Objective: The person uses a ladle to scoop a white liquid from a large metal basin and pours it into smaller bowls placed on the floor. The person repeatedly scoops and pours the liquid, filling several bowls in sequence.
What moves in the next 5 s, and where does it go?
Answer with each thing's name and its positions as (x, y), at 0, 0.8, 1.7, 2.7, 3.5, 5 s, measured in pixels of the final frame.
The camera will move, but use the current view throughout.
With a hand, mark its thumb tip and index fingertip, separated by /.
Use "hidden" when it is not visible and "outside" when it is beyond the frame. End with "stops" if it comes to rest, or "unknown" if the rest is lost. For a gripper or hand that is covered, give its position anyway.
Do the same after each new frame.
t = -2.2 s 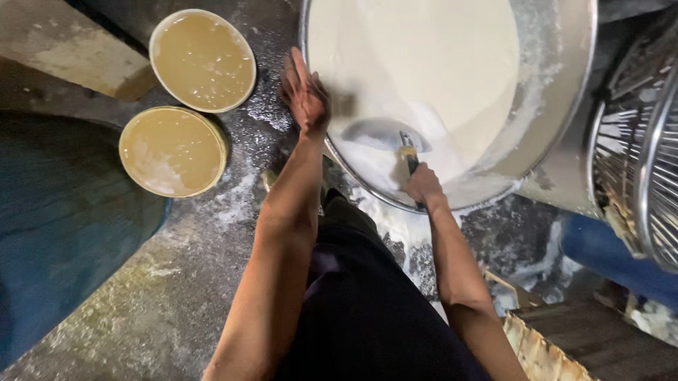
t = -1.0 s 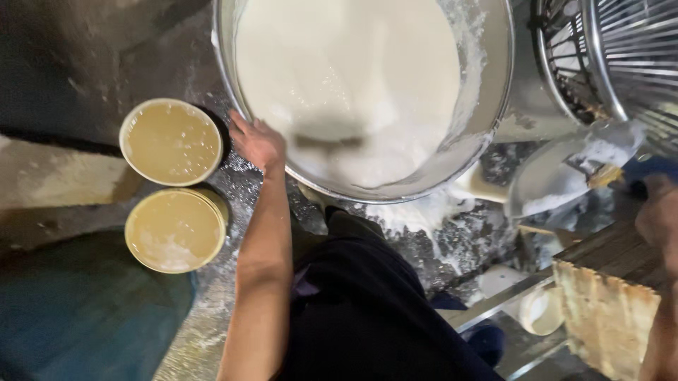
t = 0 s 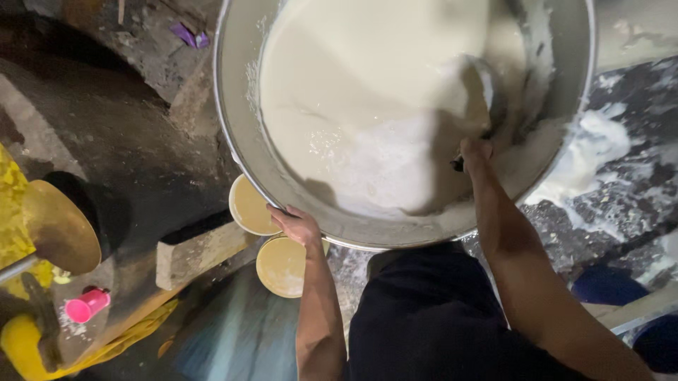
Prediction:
large metal ladle: (479, 97) (422, 102) (321, 138) (436, 175) (582, 199) (320, 70)
left hand: (288, 207)/(266, 206) (285, 209)/(264, 212) (284, 215)/(261, 213) (284, 208)/(262, 206) (291, 209)/(268, 207) (290, 227)/(267, 226)
right hand: (465, 139)/(475, 138) (416, 131)/(424, 138) (344, 164)/(350, 156) (466, 201)/(471, 191) outside (347, 98)/(355, 75)

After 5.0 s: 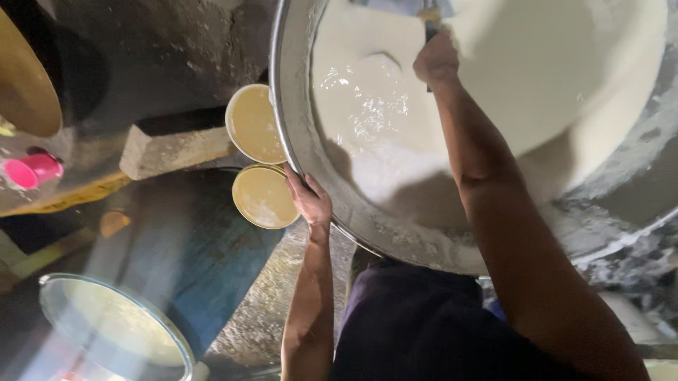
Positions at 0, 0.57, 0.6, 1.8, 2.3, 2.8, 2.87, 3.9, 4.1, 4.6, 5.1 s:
large metal ladle: (411, 6) (442, 86) (446, 91) (579, 36) (493, 69) (386, 102) (385, 94) (399, 13) (398, 42) (439, 107) (513, 171)
right hand: (423, 56)/(444, 34) (451, 133)/(466, 123) (454, 137)/(469, 127) (557, 76)/(590, 64) (487, 114)/(511, 106) (421, 171)/(429, 164) (430, 164)/(435, 158) (410, 55)/(434, 35) (409, 82)/(426, 67) (447, 135)/(459, 131) (521, 206)/(531, 203)

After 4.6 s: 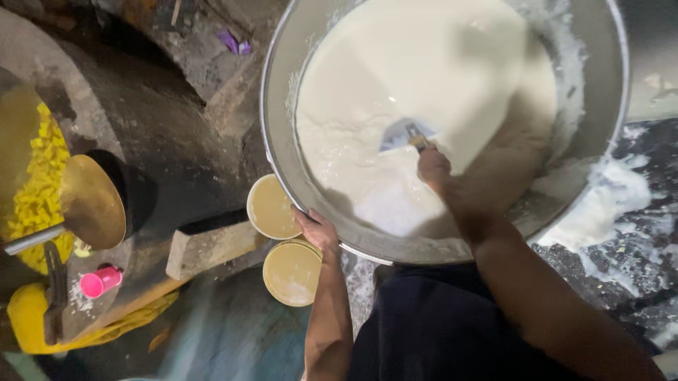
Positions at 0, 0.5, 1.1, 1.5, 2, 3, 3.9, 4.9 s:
large metal ladle: (407, 134) (486, 163) (440, 28) (432, 49) (493, 68) (486, 154) (354, 114) (407, 169)
left hand: (311, 211)/(290, 206) (311, 209)/(290, 204) (313, 209)/(291, 205) (314, 212)/(293, 208) (313, 213)/(293, 212) (311, 207)/(290, 205) (311, 208)/(290, 206) (318, 198)/(295, 194)
right hand: (422, 154)/(431, 148) (506, 190)/(516, 185) (488, 81)/(498, 62) (453, 82)/(466, 71) (480, 112)/(505, 106) (466, 183)/(474, 192) (373, 143)/(382, 136) (435, 192)/(438, 183)

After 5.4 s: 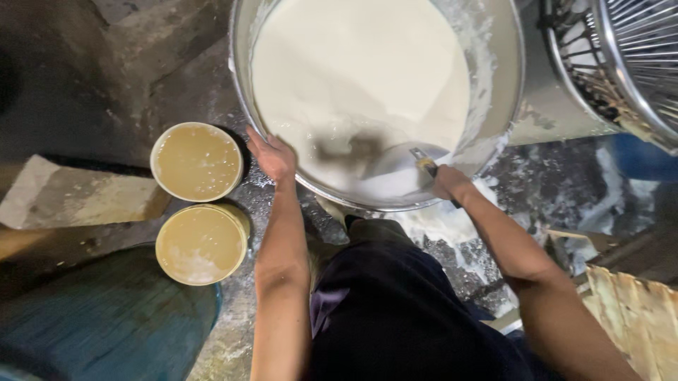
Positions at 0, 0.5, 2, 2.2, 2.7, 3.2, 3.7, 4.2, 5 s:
large metal ladle: (405, 169) (475, 165) (127, 137) (109, 172) (0, 272) outside (19, 307) (224, 108) (369, 26)
left hand: (271, 135)/(243, 126) (273, 130)/(244, 120) (185, 344)/(186, 352) (166, 368)/(166, 378) outside outside outside unknown
right hand: (438, 186)/(442, 180) (542, 198)/(541, 193) (211, 188)/(221, 191) (185, 223)/(184, 222) (98, 265)/(102, 258) (105, 352)/(107, 345) (122, 305)/(133, 294) (301, 156)/(304, 157) (367, 92)/(368, 93)

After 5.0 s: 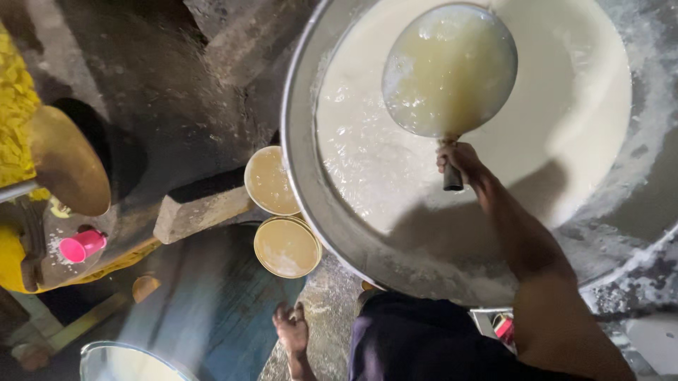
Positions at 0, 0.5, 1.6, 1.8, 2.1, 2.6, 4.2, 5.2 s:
large metal ladle: (449, 74) (473, 82) (529, 125) (368, 205) (162, 307) (136, 348) (315, 241) (473, 129)
left hand: (299, 302)/(282, 296) (319, 298)/(301, 292) (274, 345)/(253, 350) outside outside outside outside (321, 323)/(301, 312)
right hand: (438, 152)/(439, 153) (455, 153)/(457, 147) (529, 161)/(540, 154) unknown

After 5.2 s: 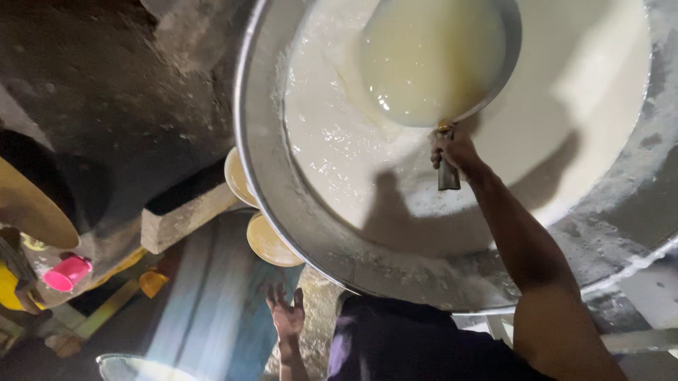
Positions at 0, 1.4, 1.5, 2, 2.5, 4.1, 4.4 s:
large metal ladle: (442, 61) (405, 248) (310, 285) outside outside (319, 226) (424, 156)
left hand: (300, 290)/(278, 282) outside outside outside outside outside (281, 316)/(246, 313)
right hand: (434, 146)/(435, 140) (426, 283)/(433, 278) (349, 313)/(346, 303) outside (218, 379)/(217, 371) (399, 291)/(406, 286) (464, 237)/(472, 246)

